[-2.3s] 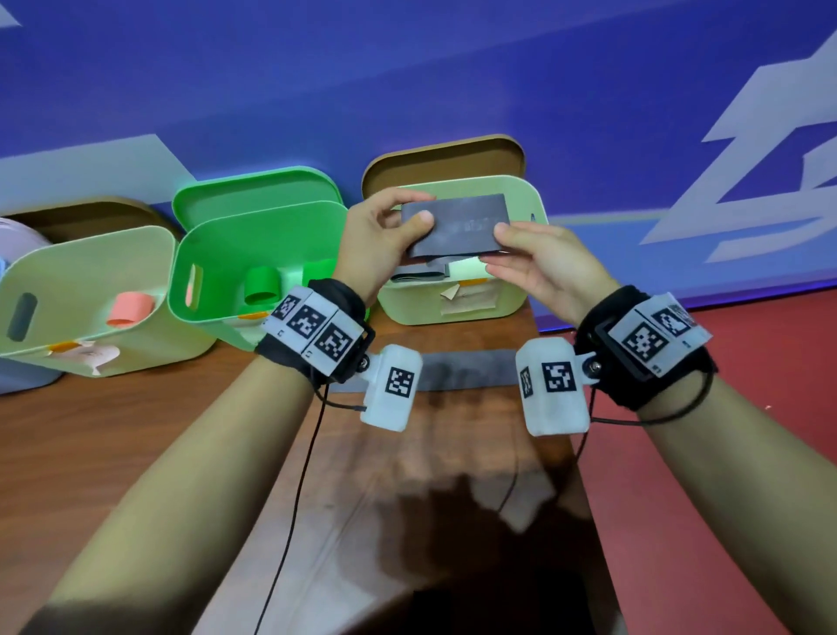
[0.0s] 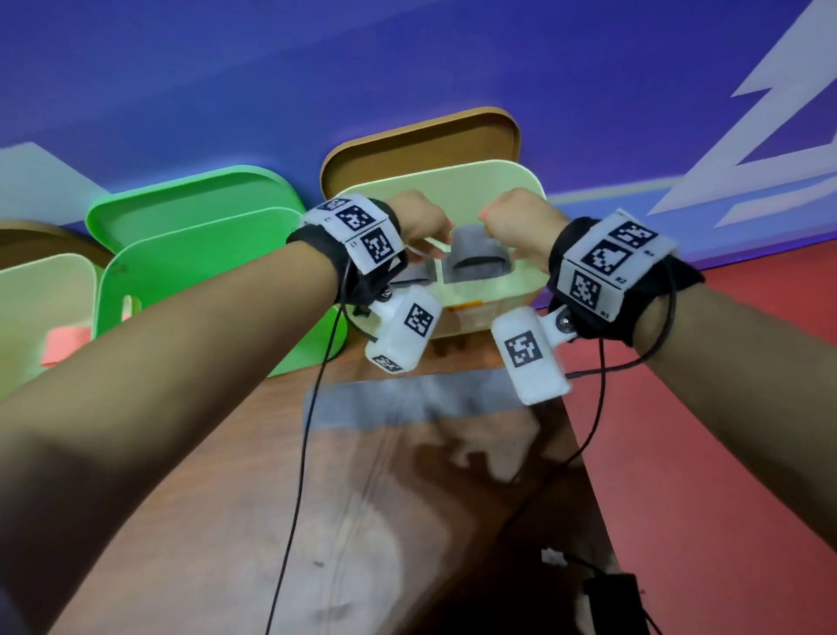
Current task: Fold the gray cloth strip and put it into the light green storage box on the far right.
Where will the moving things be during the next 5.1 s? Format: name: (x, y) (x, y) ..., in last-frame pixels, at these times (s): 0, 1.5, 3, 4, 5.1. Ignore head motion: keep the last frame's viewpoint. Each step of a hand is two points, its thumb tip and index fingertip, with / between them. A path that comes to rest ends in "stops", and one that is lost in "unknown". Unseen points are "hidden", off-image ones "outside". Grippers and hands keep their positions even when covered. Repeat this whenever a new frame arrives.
gray cloth strip: (421, 398) (407, 397) (47, 376) hidden hidden
left hand: (448, 226)/(455, 231) (330, 427)/(318, 391) outside unknown
right hand: (493, 224)/(486, 223) (469, 411)/(458, 373) (254, 342)/(252, 362) unknown

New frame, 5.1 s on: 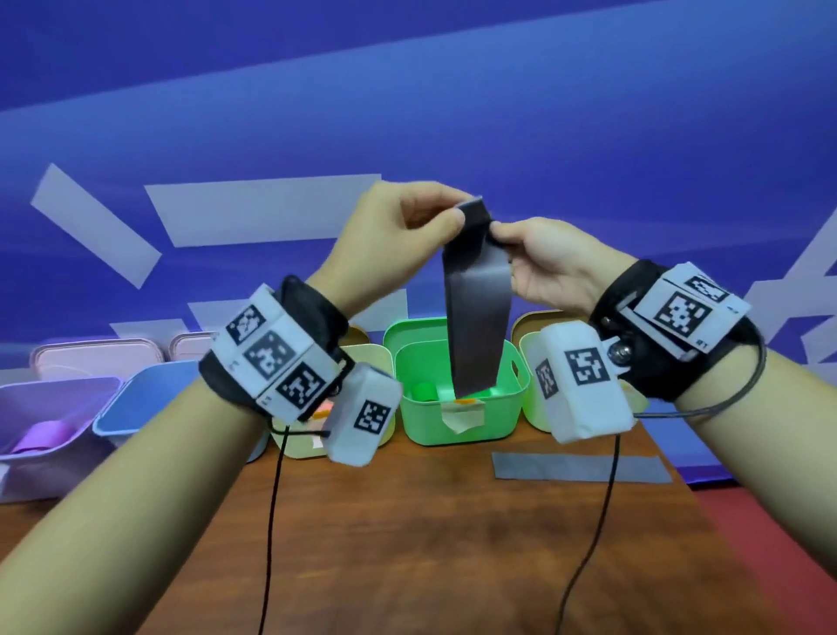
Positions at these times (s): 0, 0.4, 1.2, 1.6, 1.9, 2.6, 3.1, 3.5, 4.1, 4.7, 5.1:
gray cloth strip: (476, 299) (471, 298) (448, 229) (452, 239) (454, 246) (429, 252) (438, 225) (441, 235) (426, 258) (426, 275) (417, 272)
left hand: (457, 216)/(481, 209) (477, 269)/(495, 255) (451, 196)/(461, 201) (455, 208)/(468, 225) (440, 234)/(466, 219) (415, 220)/(427, 199) (419, 208)/(416, 175) (400, 214)/(432, 237) (393, 258)/(410, 256) (395, 275)/(407, 268) (389, 271)/(400, 265)
right hand: (485, 226)/(455, 230) (485, 168)/(456, 206) (448, 120)/(435, 120) (456, 135)/(446, 131) (456, 165)/(449, 153) (445, 260)/(427, 255) (436, 220)/(437, 235) (441, 232)/(439, 234) (448, 269)/(463, 254) (448, 281)/(466, 266) (447, 274)/(445, 262)

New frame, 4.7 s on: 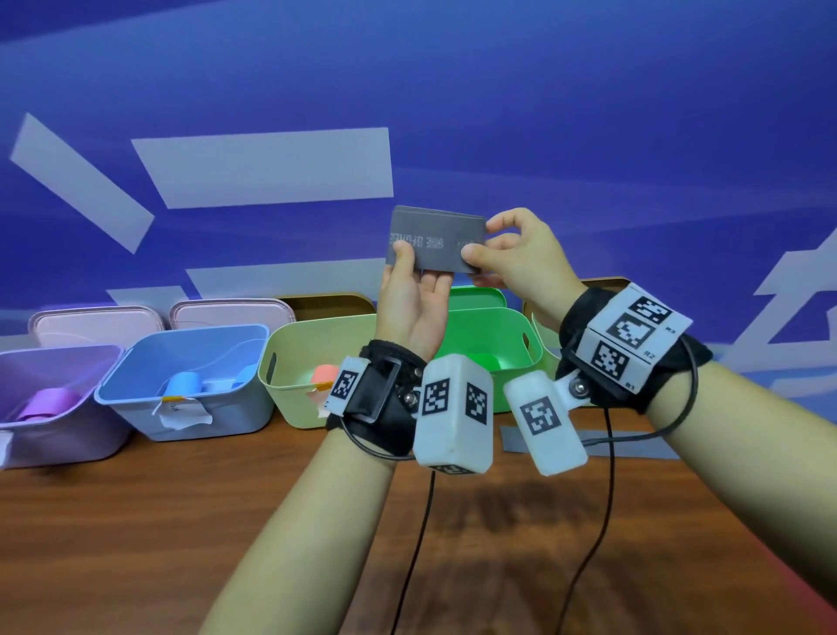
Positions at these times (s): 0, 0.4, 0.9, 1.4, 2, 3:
gray cloth strip: (438, 240) (429, 237) (447, 257) (508, 286) (603, 305) (626, 318)
left hand: (405, 240)/(417, 233) (398, 235)/(409, 229) (423, 249)/(452, 241) (483, 269)/(477, 252) (598, 284)/(589, 270) (598, 316)/(592, 312)
right hand: (463, 247)/(483, 230) (462, 238)/(460, 226) (484, 266)/(488, 249) (542, 287)/(541, 263) (612, 265)/(611, 267) (644, 315)/(641, 304)

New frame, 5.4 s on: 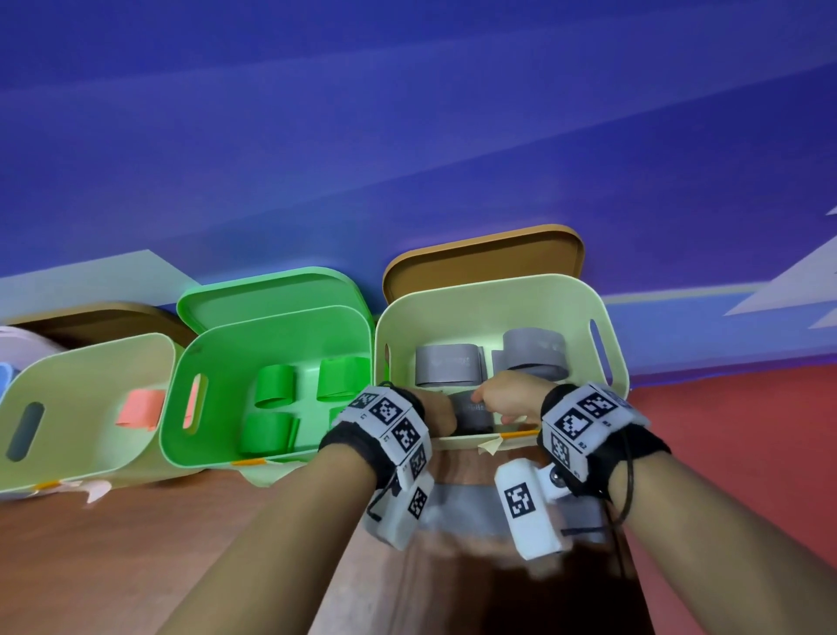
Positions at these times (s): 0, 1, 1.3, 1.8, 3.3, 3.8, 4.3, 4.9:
gray cloth strip: (484, 511) (484, 511) (487, 504) (476, 506) outside hidden hidden outside
left hand: (443, 417)/(437, 417) (398, 489)/(410, 478) (390, 498)/(388, 468) (380, 499)/(381, 475) outside outside outside unknown
right hand: (483, 396)/(481, 394) (608, 440)/(602, 418) (589, 495)/(615, 485) (583, 505)/(580, 482) unknown

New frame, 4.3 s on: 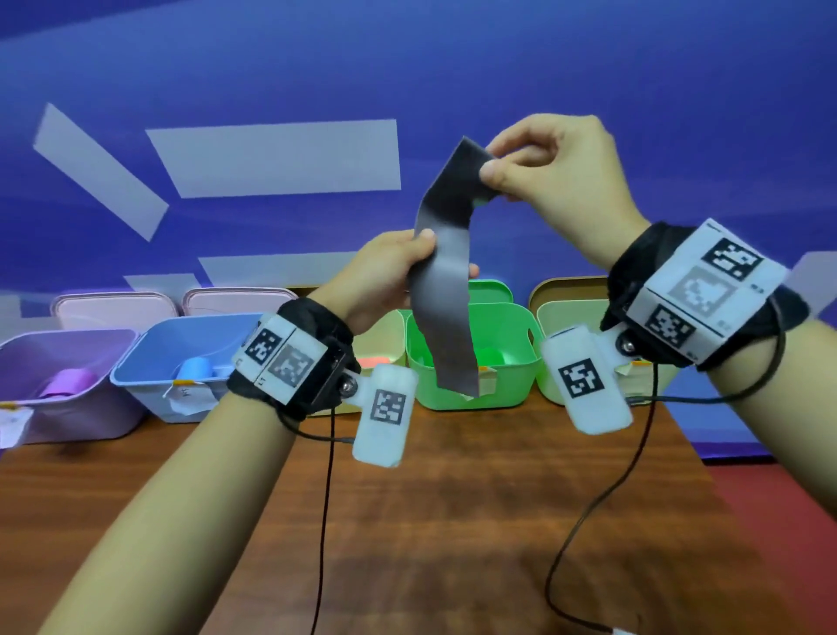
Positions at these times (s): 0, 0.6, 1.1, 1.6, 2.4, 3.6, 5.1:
gray cloth strip: (442, 268) (440, 285) (423, 289) (420, 332) (444, 356) (463, 384) (449, 344)
left hand: (432, 228)/(463, 245) (404, 186)/(459, 225) (416, 239)/(425, 223) (406, 282)/(415, 281) (448, 369)/(461, 367) (458, 362)/(472, 367) (419, 329)/(435, 327)
right hand: (483, 172)/(485, 162) (450, 279)/(451, 272) (449, 242)/(463, 228) (452, 316)/(455, 309) (462, 254)/(470, 257) (453, 305)/(451, 294) (459, 348)/(447, 320)

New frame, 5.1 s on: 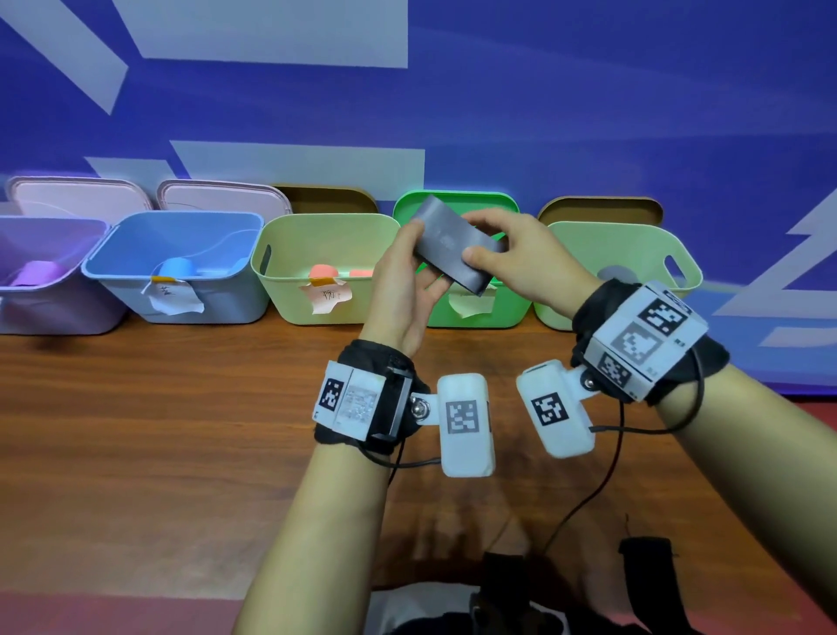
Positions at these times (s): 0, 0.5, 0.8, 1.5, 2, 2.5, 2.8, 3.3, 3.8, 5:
gray cloth strip: (455, 244) (430, 227) (452, 222) (564, 263) (646, 245) (684, 239) (678, 243) (675, 246) (639, 279) (634, 299)
left hand: (422, 227)/(439, 226) (402, 226)/(411, 215) (417, 211)/(430, 213) (558, 238)/(545, 203) (647, 232)/(642, 224) (662, 241)/(670, 247) (657, 244)/(663, 244) (656, 249)/(653, 243) (623, 286)/(622, 279) (610, 285)/(611, 292)
right hand: (463, 252)/(452, 221) (462, 239)/(461, 226) (484, 231)/(477, 209) (581, 245)/(572, 214) (667, 211)/(672, 216) (718, 221)/(699, 226) (701, 230)/(699, 229) (698, 244)/(688, 246) (672, 261)/(665, 252) (650, 277)/(643, 288)

